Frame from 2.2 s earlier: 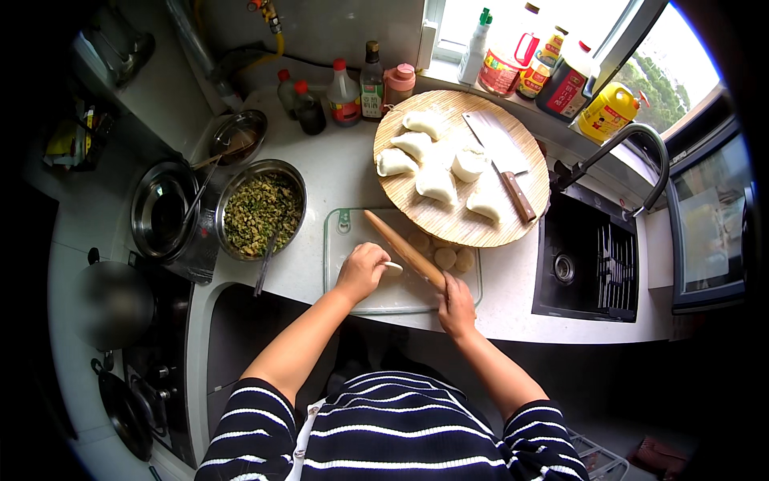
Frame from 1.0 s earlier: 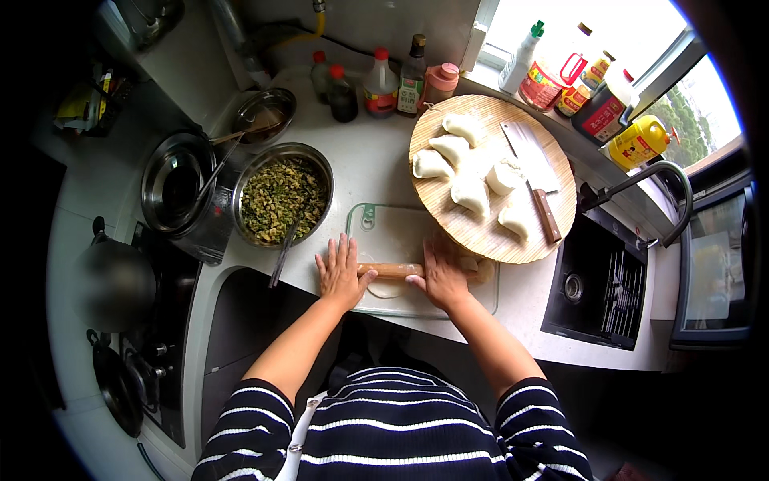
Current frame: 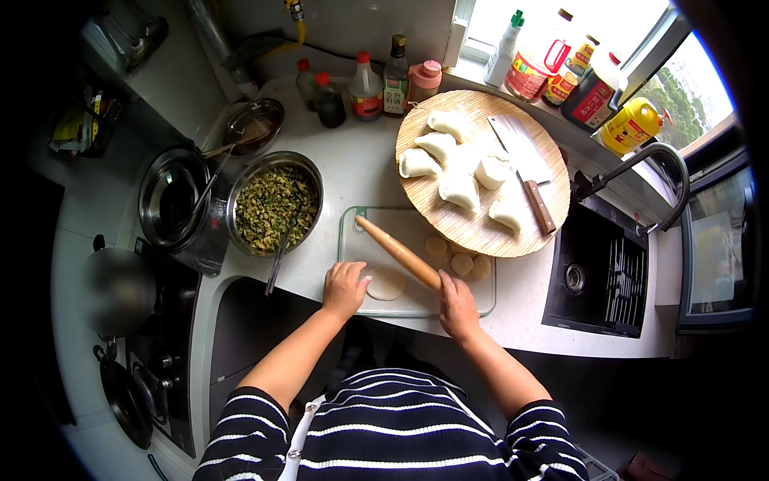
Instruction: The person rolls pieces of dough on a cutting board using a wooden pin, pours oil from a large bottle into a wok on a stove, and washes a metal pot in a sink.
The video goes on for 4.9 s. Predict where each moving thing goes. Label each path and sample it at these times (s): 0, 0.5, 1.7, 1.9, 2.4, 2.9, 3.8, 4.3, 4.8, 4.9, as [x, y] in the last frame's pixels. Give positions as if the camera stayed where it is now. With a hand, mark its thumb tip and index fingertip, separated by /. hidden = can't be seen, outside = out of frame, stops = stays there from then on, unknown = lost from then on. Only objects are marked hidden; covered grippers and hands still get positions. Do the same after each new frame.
wooden rolling pin: [408, 260] [425, 254] [410, 266] [405, 291] [406, 295] [406, 296] [417, 283] [410, 300] [407, 302] [409, 286]
flat round dough wrapper: [384, 284] [392, 265] [399, 279] stops
left hand: [368, 280]/[362, 263] [384, 279]/[385, 276] [393, 247]/[381, 216] [380, 292]/[372, 258] [383, 298]/[377, 262] [371, 302]/[369, 268] [388, 294]/[367, 264] [382, 305]/[371, 272] unknown
right hand: [445, 298]/[442, 273] [459, 297]/[459, 271] [418, 282]/[451, 245] [411, 327]/[437, 284] [409, 335]/[439, 295] [430, 319]/[435, 293] [447, 310]/[447, 286] [425, 331]/[443, 288] [423, 337]/[441, 291] [422, 311]/[444, 267]

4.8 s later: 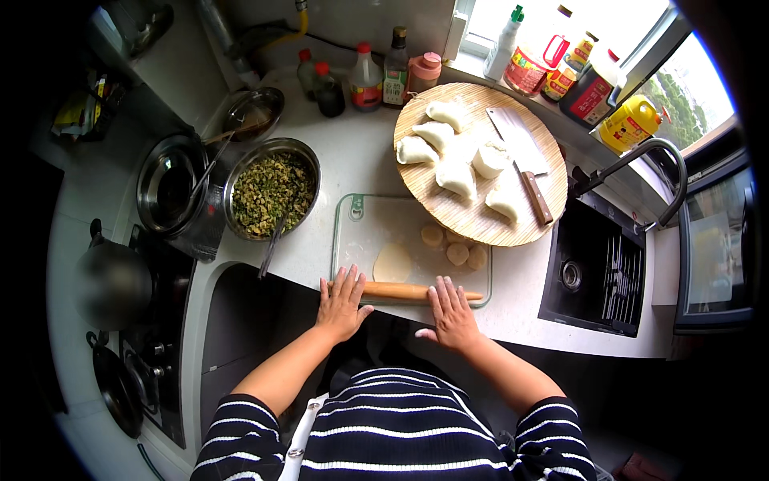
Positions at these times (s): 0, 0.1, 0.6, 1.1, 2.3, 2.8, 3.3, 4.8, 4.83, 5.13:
wooden rolling pin: [401, 291] [403, 275] [408, 273] [408, 290] [404, 284] [405, 283] [414, 264] [404, 269] stops
right hand: [417, 328]/[436, 281] [416, 301]/[439, 257] [421, 297]/[447, 257] [438, 312]/[438, 288] [416, 314]/[441, 271] [415, 318]/[439, 275] [418, 297]/[448, 260] [427, 294]/[433, 268] [425, 294]/[433, 267] [412, 307]/[432, 268]

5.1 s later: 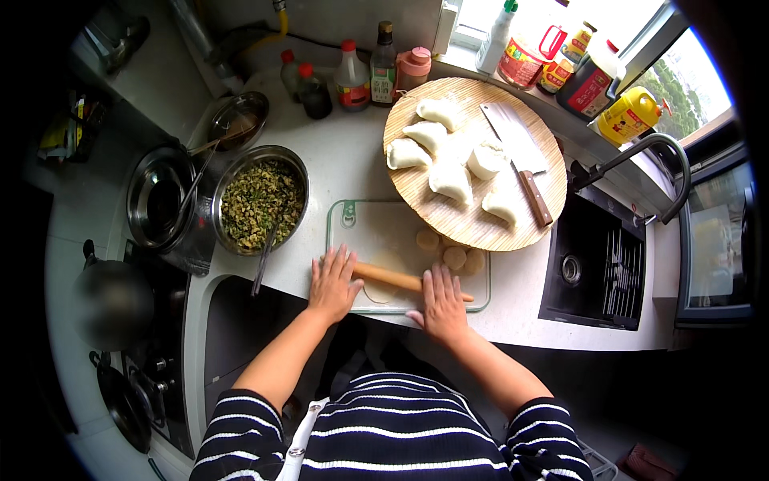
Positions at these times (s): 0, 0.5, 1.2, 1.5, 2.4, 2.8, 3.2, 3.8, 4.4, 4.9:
wooden rolling pin: [398, 280] [409, 273] [408, 279] [414, 263] [396, 295] [400, 298] [407, 283] [416, 272] [405, 290] [404, 281]
left hand: [359, 284]/[352, 254] [382, 252]/[373, 223] [381, 265]/[373, 233] [388, 240]/[380, 213] [355, 312]/[353, 278] [356, 317]/[354, 282] [375, 284]/[365, 248] [398, 309]/[379, 271] [373, 300]/[367, 268] [376, 275]/[371, 245]
right hand: [410, 313]/[429, 273] [414, 294]/[451, 260] [417, 316]/[449, 278] [427, 284]/[463, 253] [414, 352]/[436, 309] [413, 350]/[441, 309] [442, 305]/[445, 284] [447, 307]/[453, 290] [421, 330]/[444, 290] [415, 321]/[443, 280]

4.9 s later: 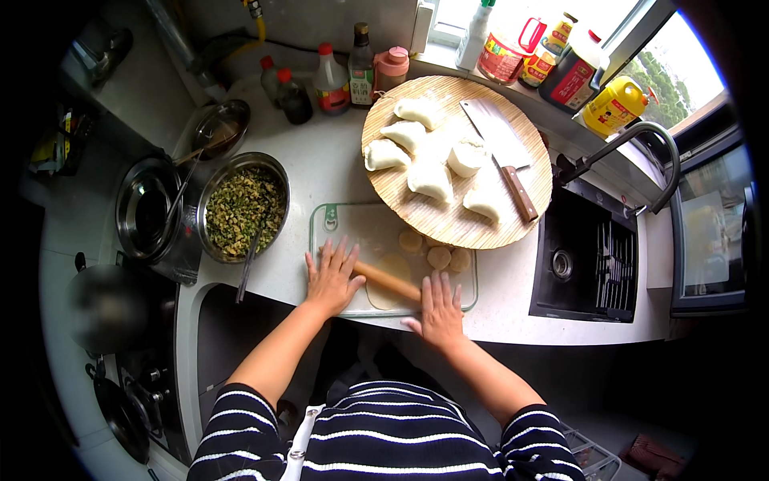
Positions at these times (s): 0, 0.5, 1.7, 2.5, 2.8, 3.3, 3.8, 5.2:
wooden rolling pin: [389, 283] [392, 276] [411, 255] [393, 293] [392, 269] [395, 248] [394, 248] [377, 263]
flat round dough wrapper: [390, 279] [390, 279] [375, 276] [371, 270] [371, 270] [376, 271] [385, 274] [363, 285]
left hand: [361, 278]/[354, 248] [369, 271]/[358, 239] [397, 318]/[376, 279] [363, 308]/[351, 275] [343, 287]/[326, 262] [368, 275]/[350, 263] [373, 274]/[361, 270] [359, 281]/[348, 265]
right hand: [402, 323]/[428, 280] [405, 310]/[434, 270] [439, 297]/[448, 274] [412, 320]/[427, 287] [427, 310]/[431, 287] [412, 289]/[422, 268] [411, 287]/[422, 267] [393, 292]/[397, 286]

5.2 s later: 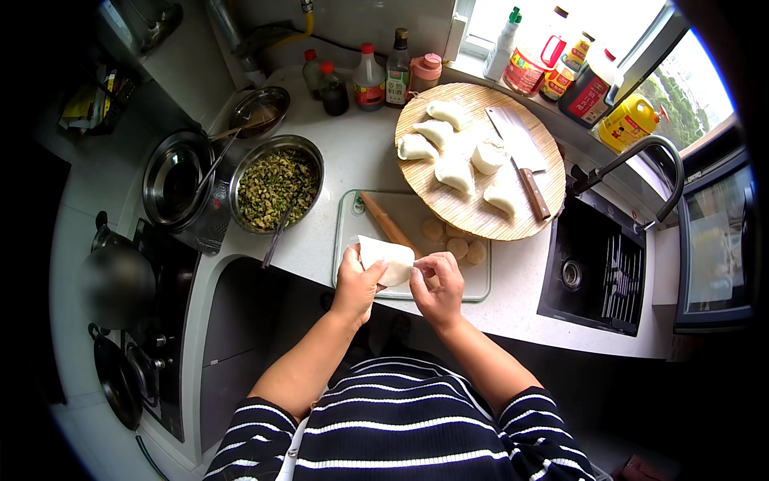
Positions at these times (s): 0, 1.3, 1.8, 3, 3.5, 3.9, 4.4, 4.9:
wooden rolling pin: [396, 237] [396, 237] [396, 237] [411, 258] [418, 256] [403, 278] stops
flat round dough wrapper: [387, 261] [394, 264] [407, 286] [389, 248] stops
left hand: [384, 258]/[374, 243] [396, 265]/[385, 247] [402, 289]/[401, 277] [393, 244]/[382, 211] [401, 232]/[397, 206] [372, 274]/[367, 243] [367, 274]/[363, 240] [363, 283]/[359, 249]
right hand: [414, 270]/[419, 264] [488, 271]/[486, 276] [429, 275]/[419, 267] [412, 269]/[439, 239] [420, 264]/[454, 234] [400, 324]/[427, 286] [407, 332]/[428, 296] [423, 316]/[439, 283]

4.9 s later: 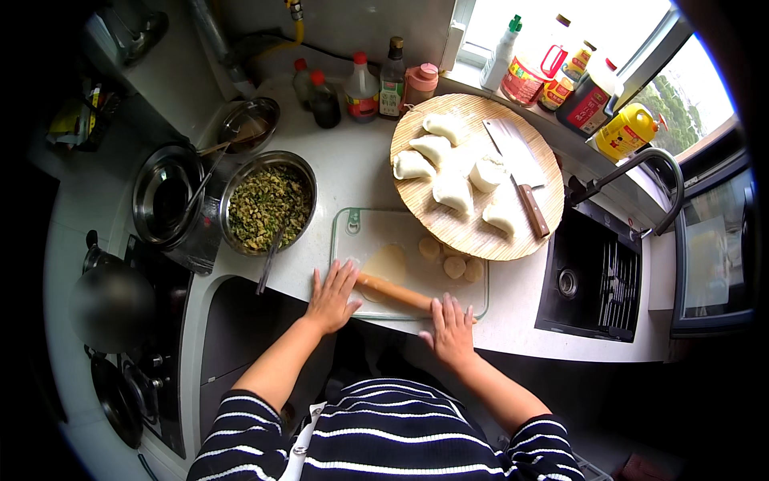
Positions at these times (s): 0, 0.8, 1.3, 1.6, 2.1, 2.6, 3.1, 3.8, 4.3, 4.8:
wooden rolling pin: [402, 296] [399, 290] [411, 268] [420, 257] [409, 260] [414, 271] stops
flat round dough wrapper: [384, 269] [384, 269] [384, 269] [384, 269] [384, 276] [362, 273] [427, 243] [390, 244] [398, 251] [390, 259]
white crescent dumpling: [500, 219] [500, 219] [500, 219] [500, 219] [500, 219] [500, 219] [493, 214] [464, 109] [465, 99] [465, 99]
white crescent dumpling: [453, 194] [453, 194] [453, 194] [453, 194] [453, 194] [453, 194] [453, 194] [453, 194] [441, 193] [462, 124]
left hand: [359, 303]/[354, 269] [362, 299]/[351, 265] [397, 258]/[384, 226] [384, 272]/[371, 239] [383, 265]/[366, 253] [350, 263]/[347, 253] [384, 227]/[407, 219] [364, 246]/[387, 241] [367, 251]/[389, 246] [361, 258]/[383, 251]
right hand: [420, 335]/[437, 301] [431, 321]/[438, 292] [440, 298]/[444, 276] [435, 300]/[446, 281] [421, 303]/[434, 281] [472, 265]/[490, 243] [493, 234]/[496, 203] [464, 123]/[477, 107] [444, 206]/[440, 183] [468, 143]/[463, 115]

